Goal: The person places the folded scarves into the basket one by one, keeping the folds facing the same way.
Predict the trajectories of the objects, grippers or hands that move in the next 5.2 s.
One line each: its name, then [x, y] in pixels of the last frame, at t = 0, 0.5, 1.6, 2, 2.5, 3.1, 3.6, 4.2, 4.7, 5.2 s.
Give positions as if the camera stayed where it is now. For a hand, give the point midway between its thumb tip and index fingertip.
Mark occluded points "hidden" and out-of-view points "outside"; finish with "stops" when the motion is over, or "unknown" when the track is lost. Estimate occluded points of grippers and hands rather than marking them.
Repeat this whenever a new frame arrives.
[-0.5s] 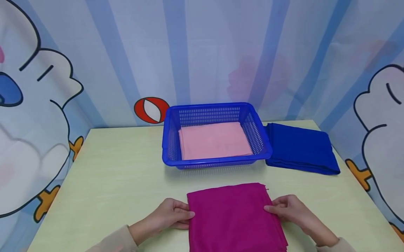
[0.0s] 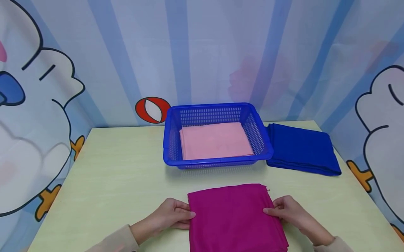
folded magenta scarf: [235, 218] [234, 218] [234, 218] [235, 218] [235, 218] [235, 217] [235, 216] [236, 214] [236, 212] [236, 209]
left hand: [195, 206] [195, 207] [196, 207] [196, 206] [196, 204] [195, 203] [194, 201] [194, 198] [193, 195] [191, 192]
right hand: [261, 205] [261, 204] [259, 202] [259, 202] [260, 201] [261, 200] [262, 199] [264, 198] [265, 196] [265, 193]

